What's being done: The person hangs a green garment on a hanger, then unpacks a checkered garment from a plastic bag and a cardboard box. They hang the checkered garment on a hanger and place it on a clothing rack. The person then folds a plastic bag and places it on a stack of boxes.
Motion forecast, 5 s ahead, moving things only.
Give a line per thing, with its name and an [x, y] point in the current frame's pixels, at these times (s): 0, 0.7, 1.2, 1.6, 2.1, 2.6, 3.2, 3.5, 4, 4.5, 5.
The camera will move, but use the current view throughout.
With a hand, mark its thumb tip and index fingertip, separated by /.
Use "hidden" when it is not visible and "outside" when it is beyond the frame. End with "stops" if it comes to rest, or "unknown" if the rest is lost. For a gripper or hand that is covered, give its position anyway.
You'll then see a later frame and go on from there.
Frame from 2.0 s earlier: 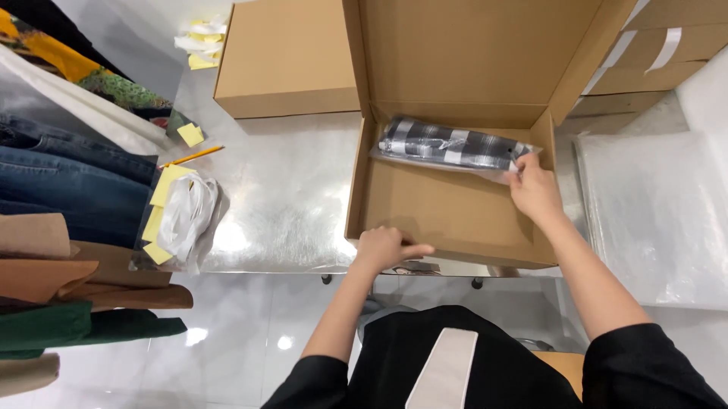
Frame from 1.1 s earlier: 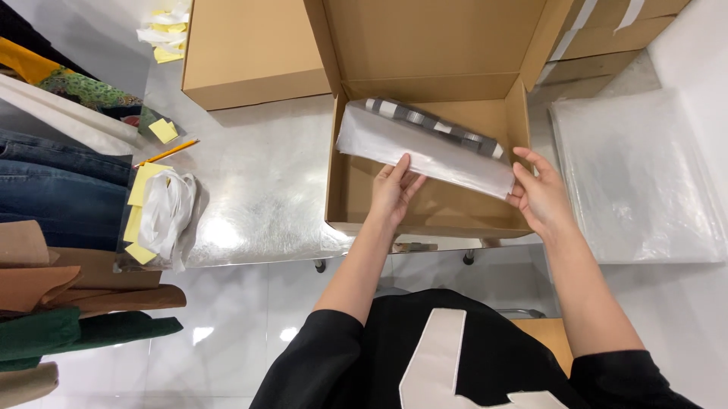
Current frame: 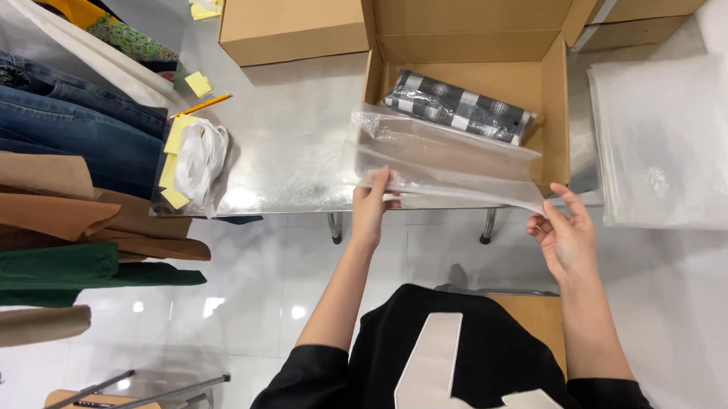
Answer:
clear plastic zip bag: [449, 153] [455, 200] [454, 212] [456, 211] [456, 217] [465, 213] [466, 212] [467, 222] [464, 236] [475, 216] [485, 196]
left hand: [389, 168]/[393, 175] [341, 268]/[355, 274] [342, 287]/[353, 301] [346, 284]/[358, 297] [351, 290]/[363, 302] [371, 300]/[349, 281] [397, 292]/[390, 293] [393, 273]/[383, 277] [394, 260]/[380, 263] [396, 261]/[387, 260] [369, 228]/[366, 218]
right hand: [546, 202]/[553, 186] [578, 314]/[536, 276] [531, 320]/[528, 291] [548, 313]/[547, 310] [440, 286]/[436, 284] [421, 284]/[421, 292] [422, 289]/[419, 298] [426, 297]/[414, 303] [463, 284]/[444, 289] [411, 196]/[419, 174] [445, 140]/[459, 102]

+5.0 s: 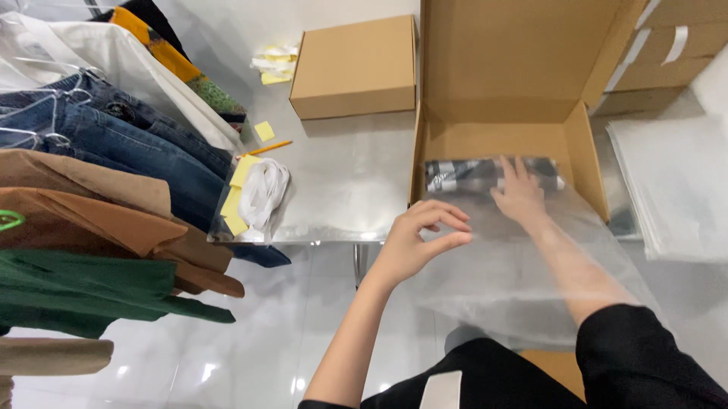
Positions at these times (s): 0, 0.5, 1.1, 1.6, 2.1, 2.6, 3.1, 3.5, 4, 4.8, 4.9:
black-and-white checkered garment: [489, 175] [484, 168] [482, 162] [492, 107] [490, 104] [509, 103] [604, 96] [611, 103] [543, 208] [395, 375] [381, 380]
clear plastic zip bag: [529, 244] [545, 239] [562, 220] [569, 169] [556, 156] [486, 134] [453, 121] [469, 168] stops
left hand: [470, 238]/[467, 230] [450, 175]/[456, 179] [451, 152]/[453, 146] [470, 109]/[456, 102] [432, 101]/[432, 105] [362, 123]/[364, 127] [351, 149]/[353, 151] [394, 148]/[357, 131] [508, 199]/[516, 195] [389, 341]/[382, 332] [374, 337]/[376, 330]
right hand: [493, 189]/[504, 158] [489, 171]/[500, 160] [502, 163]/[495, 135] [479, 102]/[486, 83] [497, 85]/[500, 86] [547, 94]/[549, 69] [617, 113]/[627, 125] [649, 114]/[636, 123] [575, 224]/[574, 229] [412, 355]/[405, 342] [396, 367]/[399, 336]

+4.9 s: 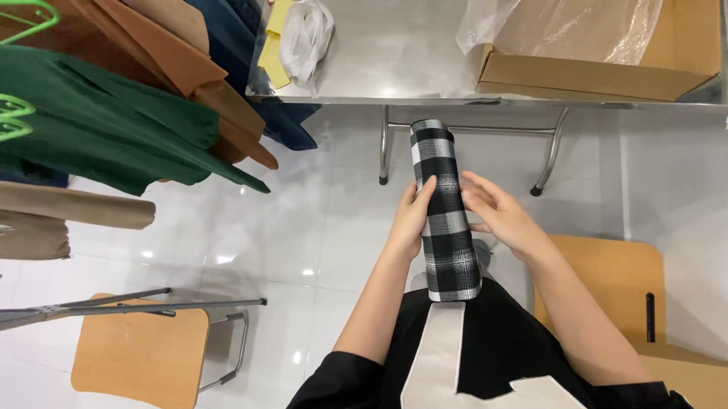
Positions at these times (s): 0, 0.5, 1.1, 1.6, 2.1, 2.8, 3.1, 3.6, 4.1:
black-and-white checkered garment: [444, 211] [468, 206] [476, 209] [458, 207] [467, 214] [480, 226] [467, 228] [473, 222] [447, 224]
left hand: [439, 174]/[431, 178] [439, 195]/[445, 189] [477, 185]/[479, 199] [434, 173]/[451, 185] [465, 184]/[453, 191] [483, 198]/[476, 199] [488, 200]/[461, 196] [466, 196]/[462, 196] [444, 176]/[439, 185]
right hand: [465, 194]/[464, 174] [466, 175]/[466, 172] [493, 165]/[470, 173] [481, 181]/[475, 166] [473, 184]/[476, 169] [484, 183]/[470, 184] [478, 182]/[466, 176] [479, 176]/[465, 178] [461, 189]/[447, 172]

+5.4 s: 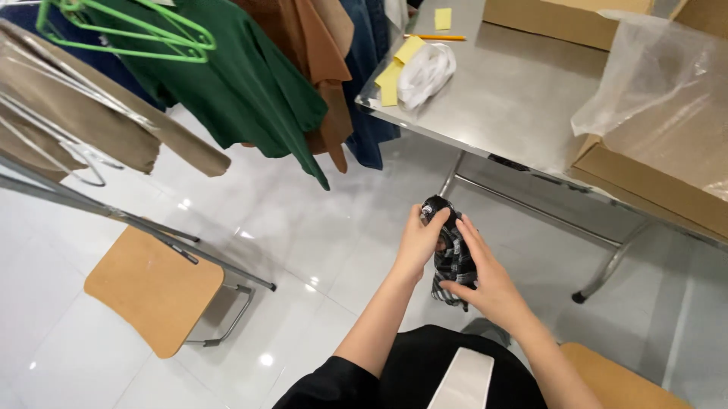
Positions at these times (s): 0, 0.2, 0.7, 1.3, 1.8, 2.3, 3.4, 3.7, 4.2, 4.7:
black-and-white checkered garment: [452, 252] [437, 249] [376, 218] [316, 155] [253, 160] [235, 169] [281, 147] [281, 143] [265, 156] [247, 178]
green plastic hanger: [142, 23] [142, 23] [142, 23] [142, 23] [142, 23] [103, 9] outside [260, 78] [291, 76] [253, 61]
left hand: [447, 210]/[437, 213] [455, 229]/[436, 208] [385, 249]/[368, 194] [321, 161]/[311, 132] [184, 169]/[195, 168] [200, 148]/[210, 147] [242, 97]/[257, 103] [241, 92]/[256, 98] [219, 109]/[237, 132] [200, 130]/[223, 151]
right hand: [437, 281]/[455, 220] [439, 247]/[453, 208] [399, 216]/[393, 183] [333, 151]/[318, 114] [252, 79]/[246, 65] [157, 42]/[151, 28] [269, 42]/[287, 67] [282, 72]/[282, 82] [297, 63]/[287, 60] [297, 41]/[308, 58]

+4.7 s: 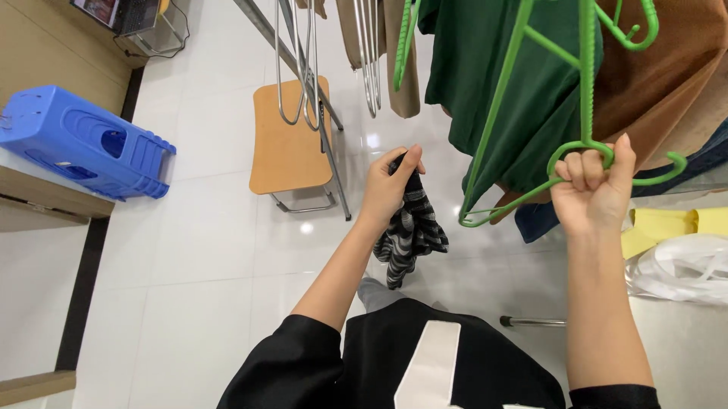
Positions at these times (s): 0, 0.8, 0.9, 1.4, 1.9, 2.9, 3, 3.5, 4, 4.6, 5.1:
black-and-white checkered garment: [407, 225] [403, 229] [402, 230] [429, 225] [452, 233] [477, 244] [475, 245] [465, 242] [499, 238] [492, 116] [465, 73]
green plastic hanger: [546, 119] [489, 151] [468, 176] [471, 192] [473, 200] [459, 205] [462, 205] [473, 200] [500, 134] outside outside
left hand: [418, 146]/[417, 176] [370, 148]/[393, 171] [376, 147]/[399, 168] [371, 150]/[373, 170] [342, 156]/[347, 175] [433, 198]/[423, 181] [421, 192]/[417, 188] [432, 179]/[428, 179] [474, 164]/[450, 100] [413, 183]/[412, 162] [418, 184]/[420, 173]
right hand: [622, 138]/[610, 165] [533, 163]/[523, 184] [500, 178]/[496, 195] [529, 182]/[544, 204] [529, 181]/[557, 204] [477, 174]/[470, 162] [480, 175]/[474, 162] [546, 242]/[524, 235] [541, 204]/[526, 191] outside [478, 131]/[504, 89]

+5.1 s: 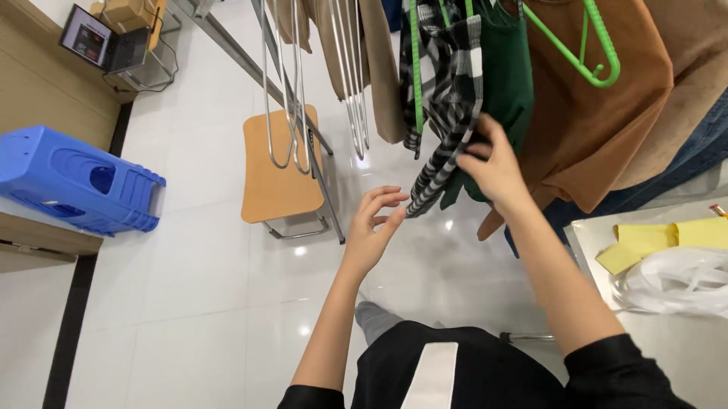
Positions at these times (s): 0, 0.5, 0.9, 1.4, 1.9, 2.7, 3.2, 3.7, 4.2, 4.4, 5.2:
black-and-white checkered garment: [446, 97] outside stops
left hand: [405, 209]/[406, 198] [428, 256]/[435, 251] [491, 308]/[502, 297] outside outside outside outside outside outside outside outside
right hand: [458, 156]/[480, 116] [520, 249]/[537, 229] [591, 357]/[594, 341] outside outside outside outside outside outside outside outside

